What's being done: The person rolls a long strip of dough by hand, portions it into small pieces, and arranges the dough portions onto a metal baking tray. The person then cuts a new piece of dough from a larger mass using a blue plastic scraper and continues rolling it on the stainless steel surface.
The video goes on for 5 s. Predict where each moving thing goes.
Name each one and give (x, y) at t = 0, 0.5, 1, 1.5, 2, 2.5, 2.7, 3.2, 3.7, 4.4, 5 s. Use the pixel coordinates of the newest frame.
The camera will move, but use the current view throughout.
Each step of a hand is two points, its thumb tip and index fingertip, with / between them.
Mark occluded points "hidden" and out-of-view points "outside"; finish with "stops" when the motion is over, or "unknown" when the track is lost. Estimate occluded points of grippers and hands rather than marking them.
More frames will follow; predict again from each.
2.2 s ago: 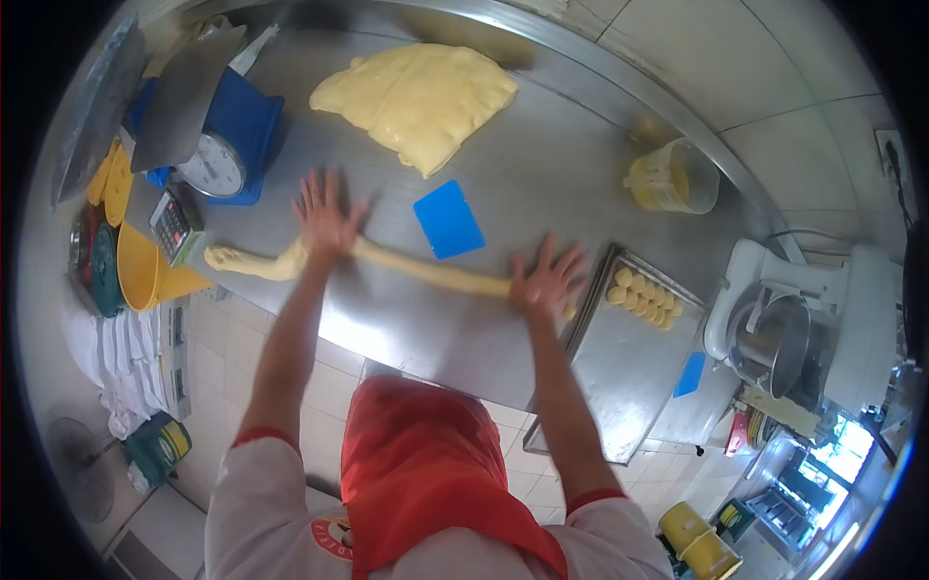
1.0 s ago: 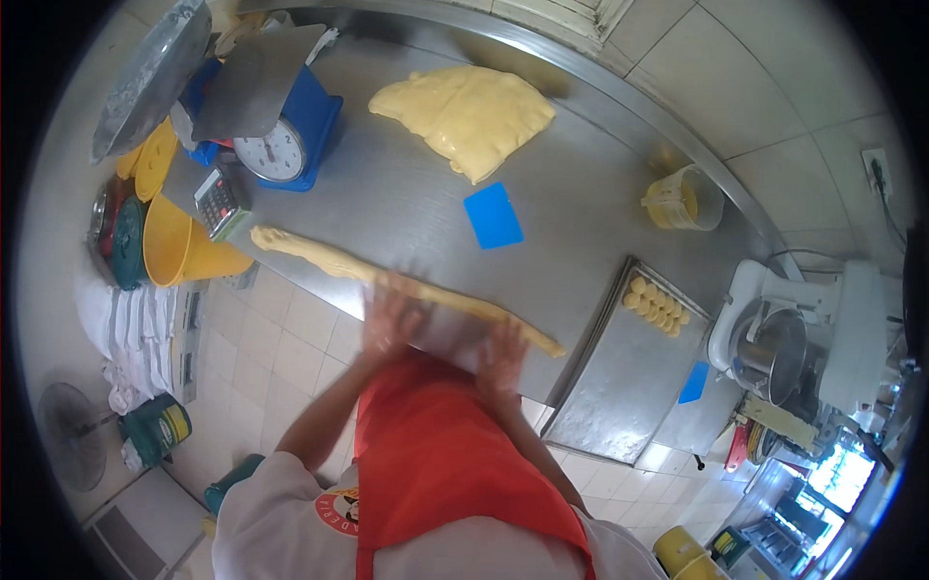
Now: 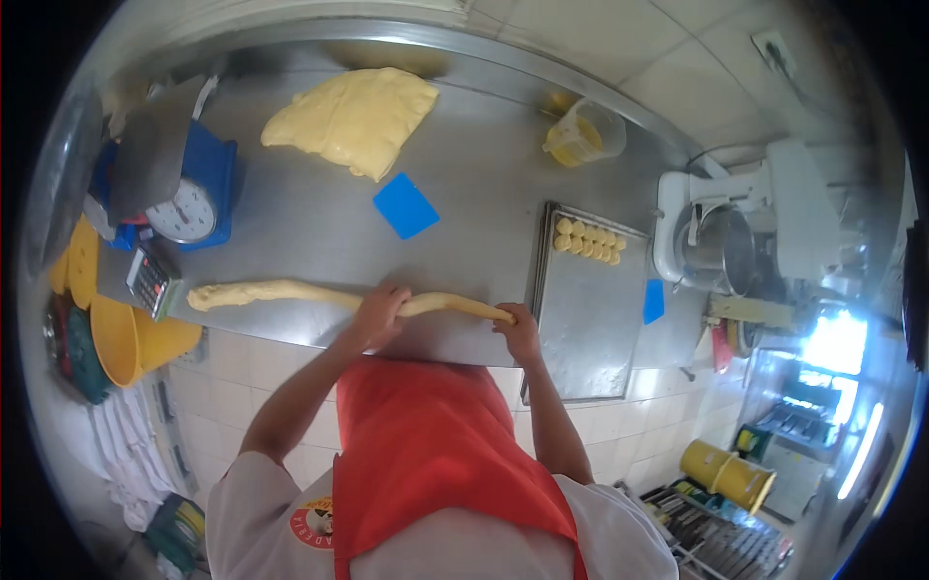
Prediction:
long dough strip: (353, 300) (399, 319) (370, 314) (327, 312) (358, 313) (344, 310) (346, 311) (343, 313) (340, 310) (329, 312) (328, 307)
small dough piece: hidden hidden hidden (514, 323) (559, 258) stops
small dough piece: hidden hidden hidden hidden hidden hidden hidden hidden hidden (572, 289) (585, 266)
left hand: (400, 313)/(405, 298) (493, 333)/(506, 288) (511, 325)/(506, 324) (495, 285)/(486, 276) (469, 305)/(479, 279) (484, 322)/(478, 318) (486, 321)/(480, 314) (463, 300)/(474, 276) (469, 323)/(477, 307) (459, 302)/(456, 287) (461, 306)/(466, 276)
right hand: (497, 321)/(497, 306) (531, 314)/(528, 308) (533, 306)/(530, 313) (524, 306)/(519, 305) (546, 264)/(559, 261) (500, 301)/(499, 304) (500, 303)/(500, 312) (565, 257)/(570, 259) (484, 296)/(481, 291) (569, 286)/(568, 283) (464, 293)/(463, 286)

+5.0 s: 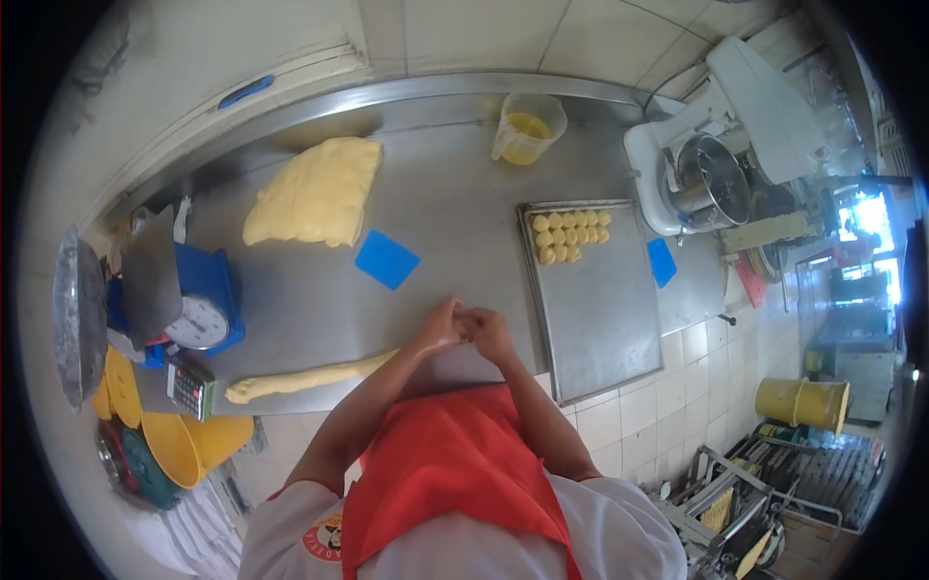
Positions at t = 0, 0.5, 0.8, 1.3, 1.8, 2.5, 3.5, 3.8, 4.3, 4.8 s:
long dough strip: (345, 370) (342, 374) (340, 375) (345, 374) (338, 374) (339, 375) (328, 376) stops
small dough piece: hidden hidden (577, 276) (584, 253) stops
left hand: (466, 333)/(462, 303) (459, 339)/(459, 335) (446, 330)/(450, 309) (450, 337)/(446, 296) (455, 344)/(454, 342) (432, 336)/(431, 313) (450, 351)/(448, 340) (455, 347)/(452, 340) (452, 345)/(449, 342) (457, 338)/(441, 329)
right hand: (463, 320)/(462, 314) (465, 334)/(471, 341) (574, 277)/(572, 273) (466, 318)/(465, 310) (467, 320)/(472, 329) (586, 248)/(596, 250) (455, 331)/(458, 325) (455, 319)/(463, 306) (454, 322)/(460, 327) (533, 328)/(523, 317)

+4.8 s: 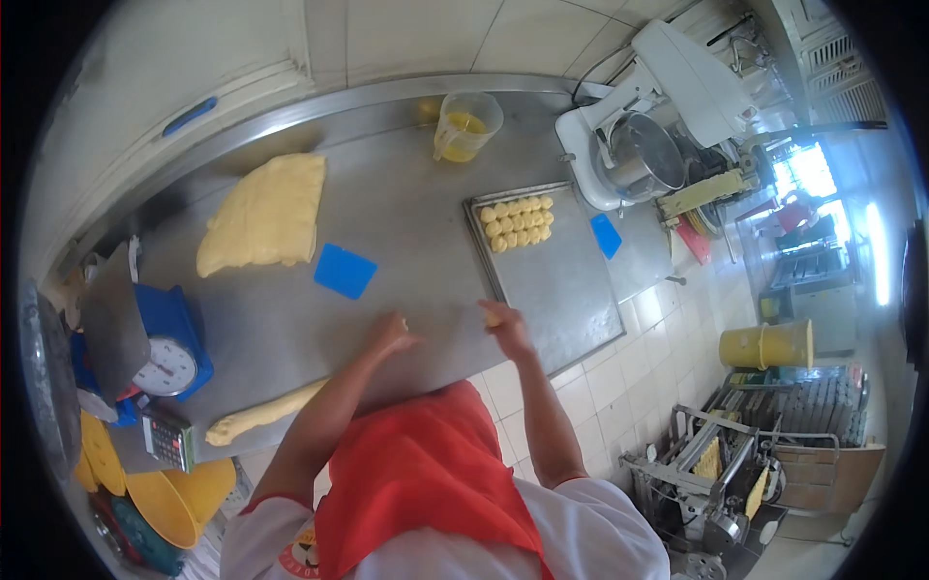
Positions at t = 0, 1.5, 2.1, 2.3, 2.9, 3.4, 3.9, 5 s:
long dough strip: (300, 397) (296, 400) (294, 402) (294, 402) (284, 407) (282, 407) (288, 407) (281, 409)
small dough piece: (491, 319) (550, 227) stops
small dough piece: hidden hidden (509, 272) (493, 257) stops
small dough piece: hidden hidden hidden hidden hidden (476, 302) (510, 254) (510, 254)
left hand: (420, 337)/(402, 331) (406, 359)/(402, 357) (387, 349)/(379, 331) (379, 358)/(374, 328) (390, 354)/(386, 353) (377, 334)/(374, 326) (370, 356)/(363, 322) (358, 350)/(354, 337)
right hand: (492, 313)/(480, 304) (403, 336)/(407, 343) (506, 273)/(512, 264) (490, 259)/(499, 255) (385, 333)/(387, 331) (484, 301)/(475, 296) (441, 294)/(448, 284) (533, 252)/(535, 254)

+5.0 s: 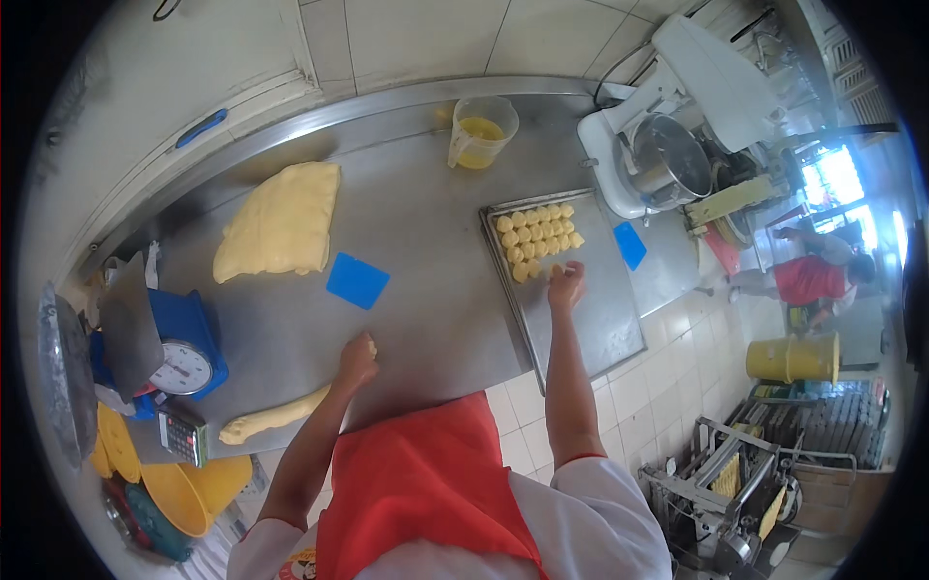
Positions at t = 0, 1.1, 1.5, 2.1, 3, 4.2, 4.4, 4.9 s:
long dough strip: (295, 412) (287, 417) (293, 408) (293, 412) (288, 416) (280, 417) (270, 422) (370, 398)
small dough piece: hidden (407, 368) (563, 263) stops
small dough piece: hidden hidden hidden hidden (571, 279) (570, 256) stops
small dough piece: hidden hidden hidden hidden hidden (340, 410) (428, 345) (578, 252)
left hand: (374, 358)/(371, 345) (365, 346)/(360, 344) (358, 365)/(356, 346) (366, 374)/(358, 359) (355, 372)/(346, 360) (338, 366)/(337, 366) (339, 351)/(341, 357) (458, 352)/(451, 337)
right hand: (555, 264)/(557, 266) (411, 356)/(405, 358) (563, 261)/(572, 260) (352, 347)/(352, 346) (575, 274)/(577, 272) (334, 403)/(339, 408) (439, 334)/(428, 333) (573, 250)/(585, 246)

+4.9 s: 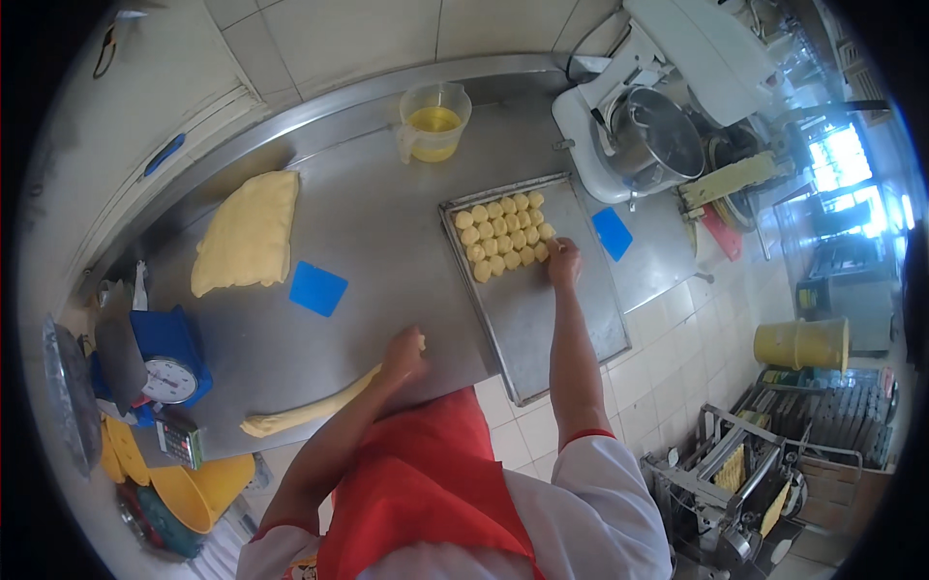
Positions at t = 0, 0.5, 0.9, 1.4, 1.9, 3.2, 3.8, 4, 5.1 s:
long dough strip: (337, 402) (323, 404) (325, 404) (346, 391) (339, 386) (339, 394) (320, 402) (355, 385) (349, 388)
small dough piece: hidden hidden hidden (512, 312) (491, 289) stops
small dough piece: hidden hidden hidden hidden hidden hidden (435, 380) (531, 310) (521, 279)
left hand: (424, 355)/(417, 340) (416, 375)/(419, 355) (410, 369)/(408, 368) (477, 334)/(460, 324) (437, 339)/(438, 298) (445, 341)/(441, 313) (418, 334)/(413, 336) (484, 331)/(470, 331) (451, 350)/(445, 347)
right hand: (552, 243)/(566, 238) (413, 344)/(410, 336) (405, 349)/(418, 351) (511, 312)/(517, 301) (446, 332)/(444, 324) (450, 333)/(449, 324) (430, 366)/(429, 370) (531, 305)/(529, 295) (451, 333)/(458, 338)

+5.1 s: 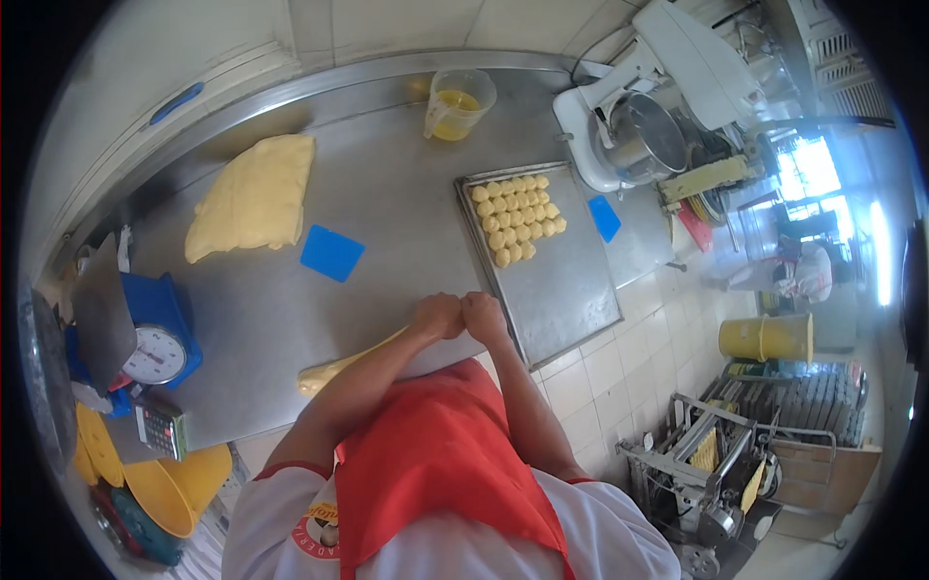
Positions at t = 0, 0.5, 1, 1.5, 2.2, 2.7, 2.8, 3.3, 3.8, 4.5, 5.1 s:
long dough strip: (353, 361) (402, 339) (357, 359) (324, 374) (390, 346) (398, 346) (406, 343) (383, 346) (371, 352) (384, 343) (378, 352)
small dough piece: hidden hidden hidden (462, 339) (552, 241) stops
small dough piece: hidden hidden hidden hidden hidden hidden hidden hidden hidden (525, 298) (498, 274)
left hand: (457, 318)/(449, 317) (496, 305)/(487, 283) (456, 321)/(456, 301) (434, 302)/(427, 301) (470, 308)/(471, 271) (478, 323)/(471, 323) (483, 326)/(475, 324) (447, 314)/(448, 299) (452, 326)/(451, 294) (471, 320)/(466, 311) (454, 327)/(449, 298)
right hand: (459, 300)/(464, 306) (538, 248)/(541, 241) (465, 298)/(457, 292) (448, 330)/(445, 342) (498, 282)/(498, 271) (482, 301)/(483, 307) (484, 305)/(488, 309) (558, 237)/(558, 234) (459, 307)/(452, 302) (524, 297)/(520, 292) (455, 316)/(450, 311)

